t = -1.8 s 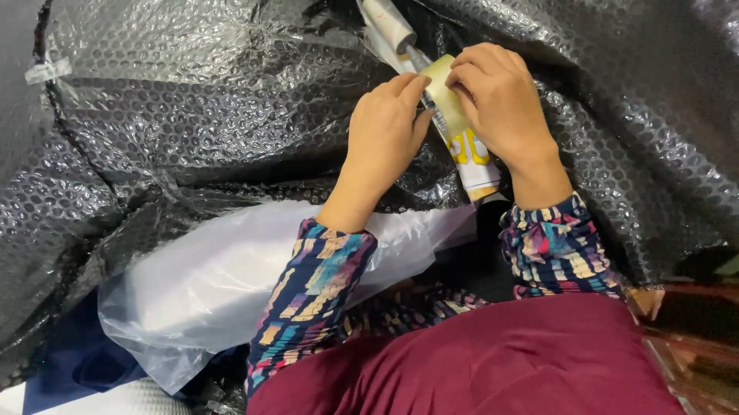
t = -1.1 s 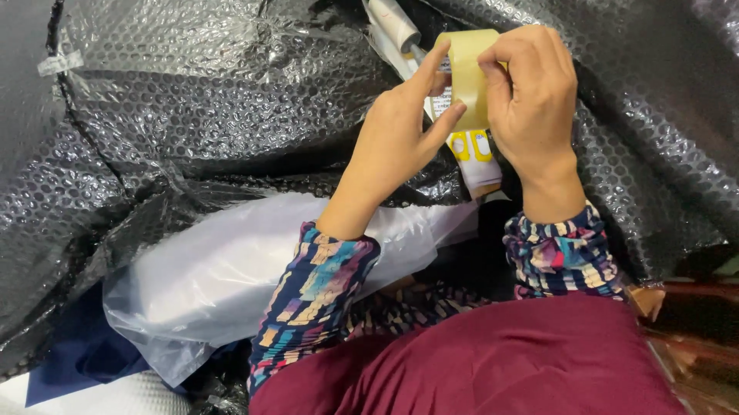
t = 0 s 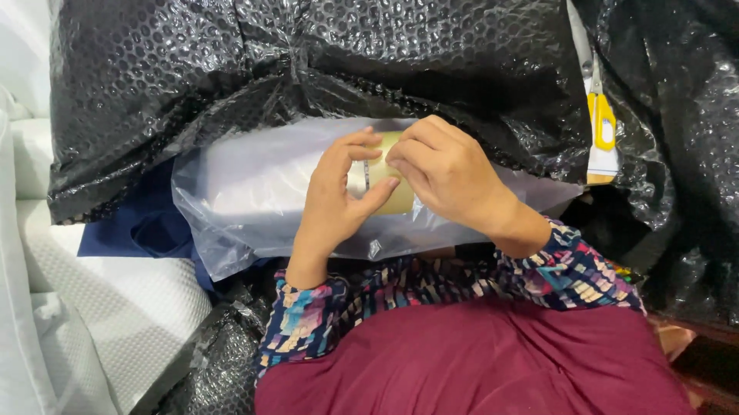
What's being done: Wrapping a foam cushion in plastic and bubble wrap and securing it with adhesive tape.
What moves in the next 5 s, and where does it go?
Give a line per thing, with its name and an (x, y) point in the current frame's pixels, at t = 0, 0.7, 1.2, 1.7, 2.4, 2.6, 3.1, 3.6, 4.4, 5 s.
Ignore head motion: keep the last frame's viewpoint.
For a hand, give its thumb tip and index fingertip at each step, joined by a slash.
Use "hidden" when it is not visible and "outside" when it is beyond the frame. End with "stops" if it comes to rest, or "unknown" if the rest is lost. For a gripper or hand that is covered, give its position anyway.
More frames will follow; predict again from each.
left hand: (399, 182)/(380, 159) (397, 200)/(365, 181) (404, 204)/(379, 184) (388, 163)/(371, 176) (385, 152)/(384, 156) (385, 154)/(395, 160) (385, 158)/(397, 158) (385, 156)/(398, 154) (388, 157)/(402, 145) (388, 156)/(403, 139)
right hand: (391, 154)/(393, 159) (387, 151)/(389, 158) (391, 151)/(392, 160) (393, 144)/(388, 147) (402, 188)/(412, 128) (403, 187)/(406, 133) (404, 197)/(400, 144) (406, 197)/(400, 144) (588, 115)/(593, 104) (594, 124)/(602, 132)

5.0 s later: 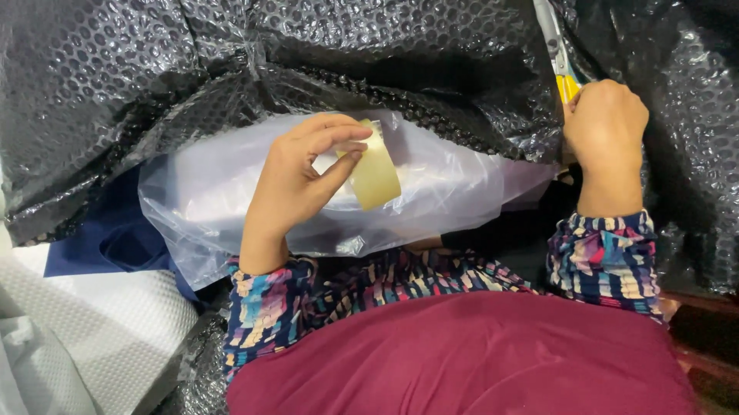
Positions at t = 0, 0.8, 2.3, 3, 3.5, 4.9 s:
yellow-handled scissors: (565, 76) (577, 84) (431, 143) (431, 143) (428, 141) (416, 144)
right hand: (570, 104)/(579, 112) (587, 115)/(592, 67) (466, 160)/(444, 133) (466, 155)/(445, 137) (465, 149)/(440, 135) (456, 149)/(426, 138)

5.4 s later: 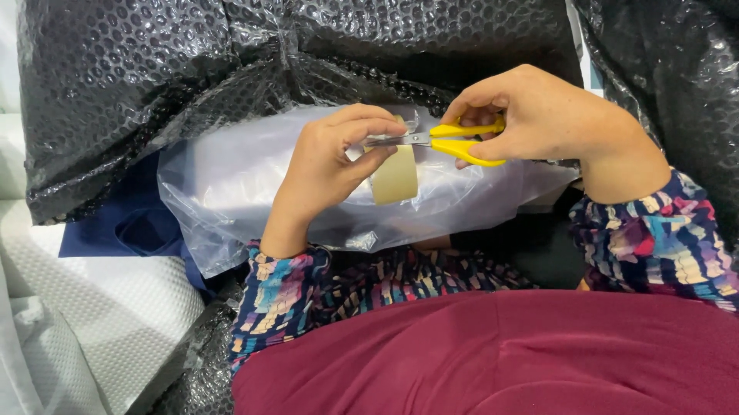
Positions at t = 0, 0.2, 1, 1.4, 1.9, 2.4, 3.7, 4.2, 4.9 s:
roll of clear packing tape: (391, 167) (392, 168) (448, 164) (675, 55) (597, 33) (604, 16) stops
yellow-handled scissors: (434, 139) (429, 139) (622, 66) (602, 77) (580, 87) (604, 94) stops
cut strip of clear tape: hidden (406, 121) (490, 49) (554, 44) (625, 39) (689, 35) (523, 103) (535, 167) (498, 93)
black bubble wrap around a cushion: (306, 46) (306, 46) (306, 46) (306, 46) (306, 46) (306, 46) (306, 46) (298, 16) (290, 11)
left hand: (391, 146)/(404, 131) (392, 146)/(404, 130) (462, 127)/(486, 59) outside outside (639, 100)/(713, 30) (448, 193)/(465, 184) (387, 72)/(411, 64) (409, 56)/(402, 68)
right hand: (468, 152)/(442, 134) (465, 153)/(439, 135) (608, 94)/(653, 56) (585, 88)/(581, 100) (580, 104)/(579, 104) (707, 34)/(679, 9) (552, 86)/(547, 98) (519, 184)/(501, 150) (498, 107)/(508, 91)

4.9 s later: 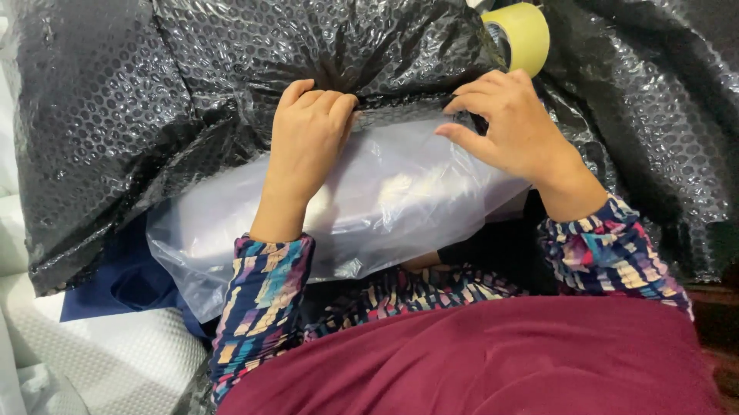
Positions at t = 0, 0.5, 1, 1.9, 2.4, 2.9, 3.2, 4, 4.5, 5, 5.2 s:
cut strip of clear tape: (436, 120) (428, 104) (488, 102) (537, 150) (546, 136) (534, 139) (525, 130) (524, 130) (466, 143) (465, 81) (464, 76)
left hand: (351, 101)/(348, 112) (413, 100)/(397, 80) (414, 81)/(403, 81) (463, 102)/(437, 121) (453, 130)/(452, 126) (451, 127)/(454, 123) (423, 127)/(431, 127) (436, 91)/(434, 96) (441, 70)/(432, 82) (386, 101)/(366, 92) (382, 74)/(374, 71)
right hand: (438, 132)/(447, 116) (437, 94)/(444, 102) (508, 87)/(503, 93) (554, 134)/(529, 120) (569, 115)/(536, 113) (550, 122)/(494, 108) (549, 112)/(479, 93) (527, 130)/(490, 79) (449, 148)/(450, 124) (481, 72)/(479, 71) (486, 60)/(477, 67)

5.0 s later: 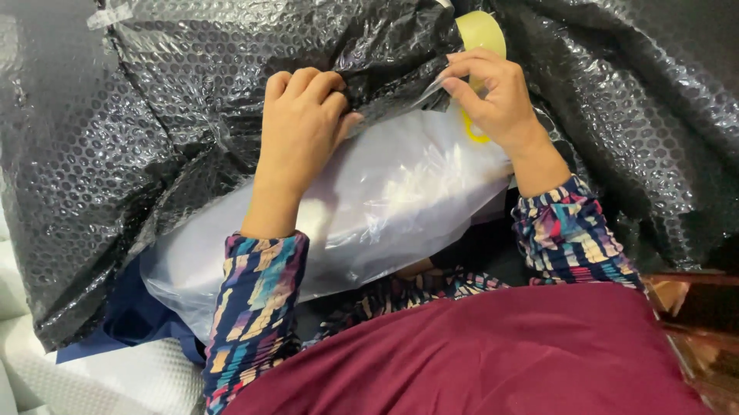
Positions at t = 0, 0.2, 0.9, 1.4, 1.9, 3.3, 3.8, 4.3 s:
cut strip of clear tape: (432, 89) (430, 84) (432, 62) (440, 52) (417, 104) (426, 76) (423, 40) (412, 55)
left hand: (357, 115)/(336, 108) (350, 90)/(342, 87) (397, 61)/(391, 36) (395, 66)/(401, 66) (407, 52)/(399, 66) (401, 66)/(391, 40) (393, 55)/(392, 43) (390, 52)/(392, 40)
right hand: (446, 79)/(444, 78) (449, 69)/(442, 75) (457, 57)/(445, 54) (466, 40)/(458, 43) (436, 93)/(432, 93) (444, 64)/(433, 72) (443, 45)/(440, 33) (428, 64)/(418, 56)

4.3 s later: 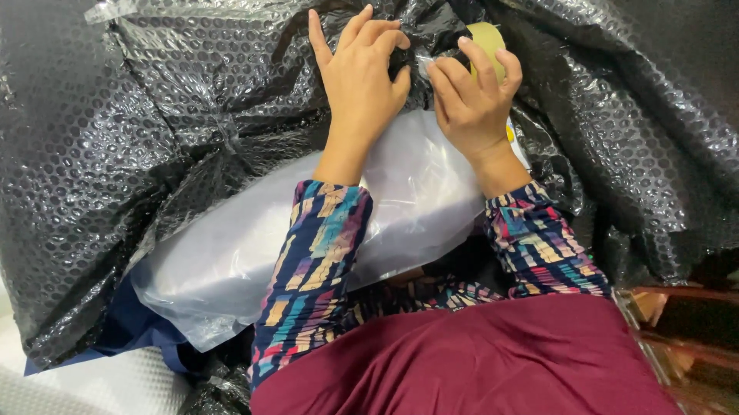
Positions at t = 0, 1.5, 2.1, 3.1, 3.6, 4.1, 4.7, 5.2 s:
cut strip of clear tape: (424, 66) (431, 50) (403, 60) (392, 68) stops
left hand: (401, 61)/(404, 49) (399, 58)/(396, 71) (368, 67)/(382, 63) (376, 60)/(388, 59) (389, 74)/(387, 61) (393, 92)/(386, 59) (397, 89)/(380, 64) (402, 109)/(421, 65)
right hand: (440, 75)/(431, 67) (447, 62)/(438, 53) (417, 73)/(410, 57) (404, 83)/(403, 87) (396, 99)/(394, 87) (423, 89)/(422, 87) (451, 77)/(446, 66) (450, 70)/(445, 64)

